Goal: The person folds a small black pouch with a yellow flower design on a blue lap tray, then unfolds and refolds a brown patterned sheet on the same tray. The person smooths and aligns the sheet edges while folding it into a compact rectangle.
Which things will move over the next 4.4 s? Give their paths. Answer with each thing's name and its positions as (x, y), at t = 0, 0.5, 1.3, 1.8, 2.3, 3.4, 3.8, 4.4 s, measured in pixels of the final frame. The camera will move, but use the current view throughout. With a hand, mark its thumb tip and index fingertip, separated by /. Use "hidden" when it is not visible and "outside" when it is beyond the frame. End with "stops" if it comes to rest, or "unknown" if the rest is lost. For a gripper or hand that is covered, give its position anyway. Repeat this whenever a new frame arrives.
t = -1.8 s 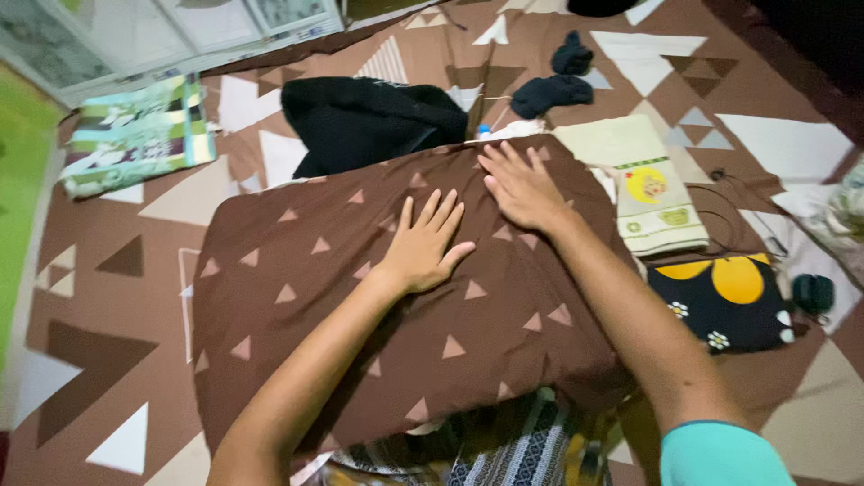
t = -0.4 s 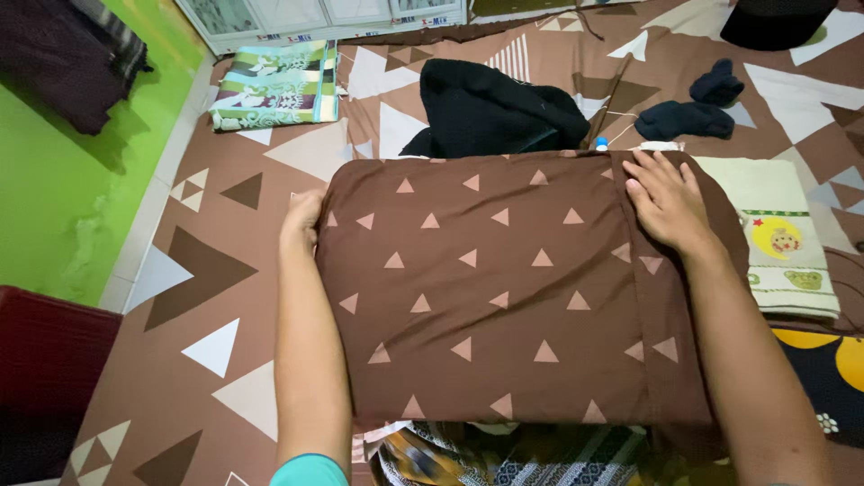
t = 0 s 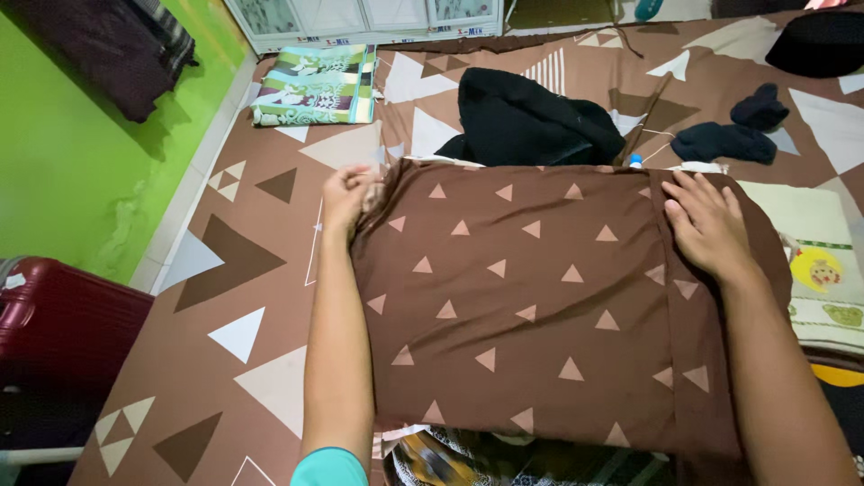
left hand: (373, 178)/(366, 167) (390, 182)/(384, 185) (375, 190)/(365, 197) (463, 202)/(437, 165) (452, 216)/(438, 180) (515, 221)/(491, 175) (487, 201)/(481, 170) (401, 330)/(382, 286)
right hand: (670, 208)/(666, 186) (670, 207)/(666, 185) (664, 213)/(668, 187) (638, 242)/(656, 191) (578, 265)/(579, 221) (541, 382)/(537, 335) (575, 383)/(583, 370) (664, 467)/(620, 415)

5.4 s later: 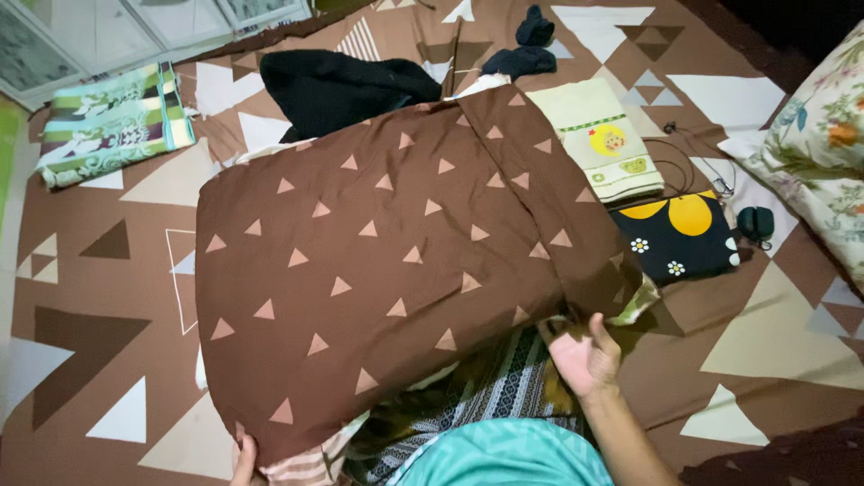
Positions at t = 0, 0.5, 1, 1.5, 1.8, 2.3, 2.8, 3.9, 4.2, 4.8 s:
brown triangle-patterned sheet: (405, 263) (408, 263) (418, 270) (438, 325) (420, 271) (410, 253) (394, 227) (411, 233) stops
left hand: (240, 432)/(251, 398) (245, 417)/(253, 386) (182, 437)/(193, 406) (158, 467)/(167, 420) (173, 387)/(164, 343) (168, 296)/(183, 298) (144, 247)/(140, 247) (365, 244)/(337, 213) (307, 167)/(296, 166) (336, 190)/(317, 160)
right hand: (599, 314)/(575, 288) (628, 313)/(613, 306) (700, 304)/(686, 304) (764, 302)/(747, 292) (704, 184)/(682, 180) (614, 126)/(590, 120) (567, 85)/(545, 87) (468, 130)/(476, 118) (468, 128)/(472, 115) (475, 127)/(480, 111)

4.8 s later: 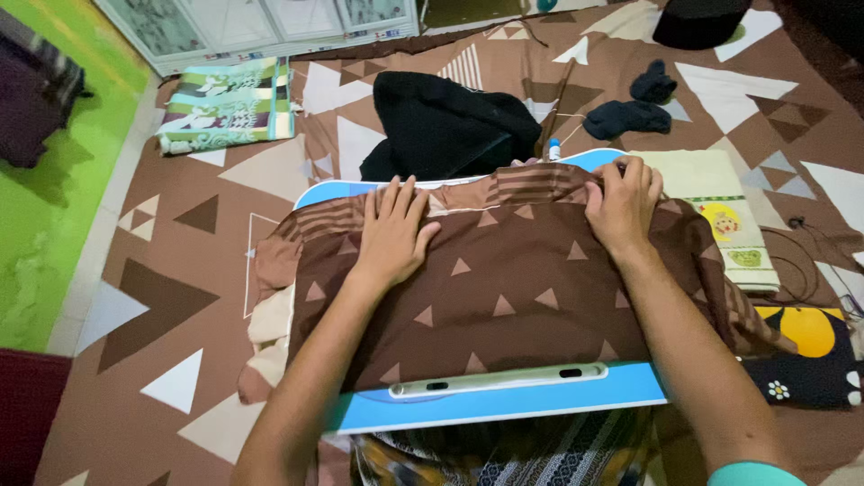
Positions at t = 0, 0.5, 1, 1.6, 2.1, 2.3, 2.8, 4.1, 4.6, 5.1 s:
brown triangle-patterned sheet: (493, 277) (493, 284) (495, 284) (500, 285) (489, 294) (492, 292) (491, 295) (503, 297) (498, 293) (496, 299)
left hand: (431, 224)/(419, 190) (293, 238)/(278, 235) (275, 235)/(267, 235) (482, 302)/(463, 243) (435, 339)/(417, 277) (442, 390)/(439, 316) (431, 386)/(439, 349) (429, 351)/(421, 323) (520, 240)/(509, 201) (509, 230)/(495, 198)
right hand: (588, 186)/(598, 171) (514, 259)/(505, 210) (513, 262)/(505, 210) (487, 298)/(469, 255) (649, 251)/(650, 216) (741, 262)/(739, 253) (781, 329)/(795, 330) (753, 312)/(745, 300) (744, 219)/(721, 232) (739, 194)/(720, 200)

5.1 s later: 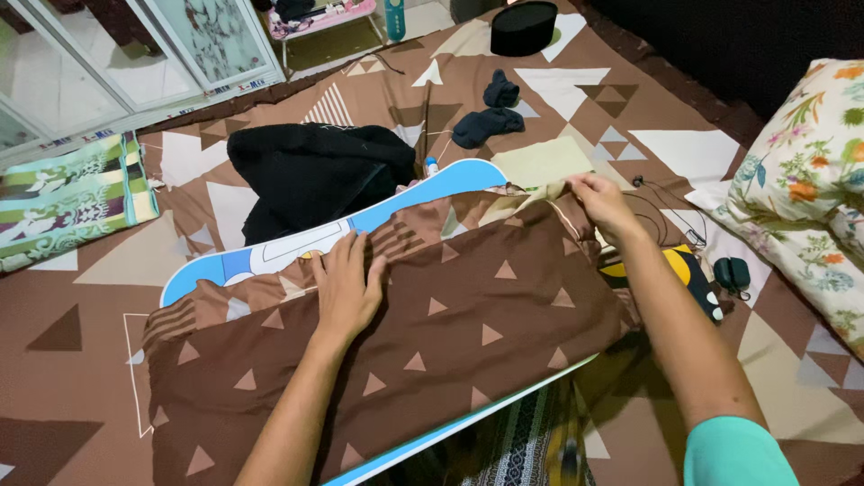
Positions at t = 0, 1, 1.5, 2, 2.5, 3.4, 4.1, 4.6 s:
left hand: (383, 262)/(362, 234) (380, 268)/(363, 245) (382, 270)/(349, 238) (383, 268)/(343, 237) (381, 269)/(366, 259) (368, 258)/(352, 238) (338, 253)/(328, 240) (415, 317)/(395, 265)
right hand: (573, 177)/(562, 185) (559, 179)/(549, 169) (524, 190)/(521, 187) (515, 168)/(531, 179) (545, 222)/(544, 213) (524, 188)/(521, 187) (516, 177)/(517, 164) (431, 267)/(416, 235)

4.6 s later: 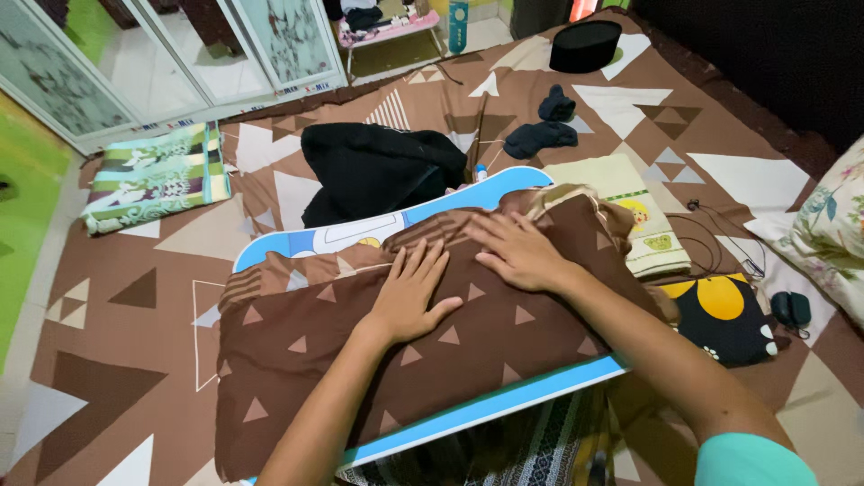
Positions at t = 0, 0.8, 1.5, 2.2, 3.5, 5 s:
brown triangle-patterned sheet: (439, 313) (431, 318) (432, 335) (434, 327) (432, 315) (422, 318)
left hand: (458, 303)/(444, 254) (406, 336)/(390, 285) (363, 357)/(334, 319) (273, 388)/(230, 365) (251, 310)/(234, 310) (418, 280)/(401, 246)
right hand: (478, 258)/(466, 228) (399, 335)/(383, 290) (488, 316)/(488, 286) (532, 282)/(545, 269) (541, 207)/(544, 189) (581, 190)/(580, 186)

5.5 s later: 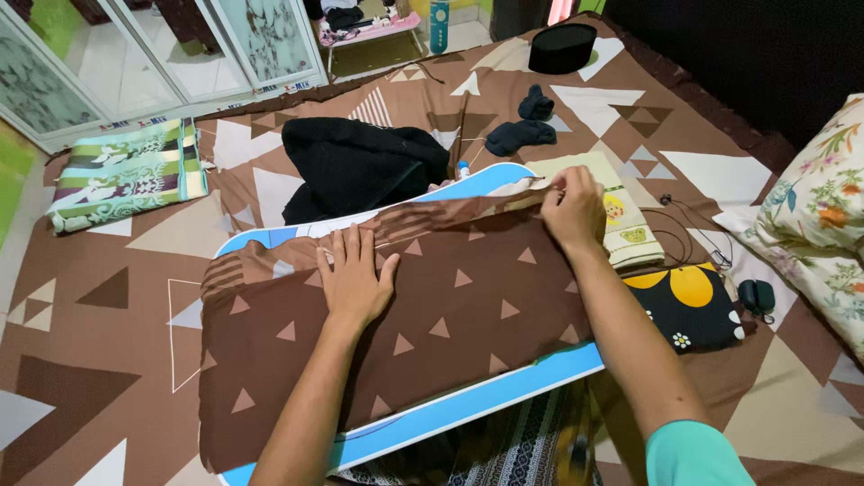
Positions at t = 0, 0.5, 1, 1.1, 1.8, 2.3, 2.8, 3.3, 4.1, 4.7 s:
brown triangle-patterned sheet: (412, 305) (413, 306) (413, 304) (416, 306) (418, 321) (419, 324) (420, 326) (420, 328) (424, 327) (425, 319)
left hand: (393, 258)/(365, 230) (394, 259)/(364, 231) (383, 252)/(344, 220) (402, 261)/(382, 221) (428, 278)/(415, 241) (415, 276)/(425, 260) (421, 260)/(420, 236) (442, 280)/(434, 274) (416, 249)/(414, 257) (381, 193)/(365, 183)
right hand: (552, 193)/(556, 183) (501, 218)/(517, 172) (509, 207)/(519, 167) (501, 221)/(497, 188) (477, 247)/(473, 230) (494, 246)/(478, 225) (494, 259)/(483, 243) (493, 261)/(490, 247) (493, 266)/(494, 254) (490, 248)/(483, 229)

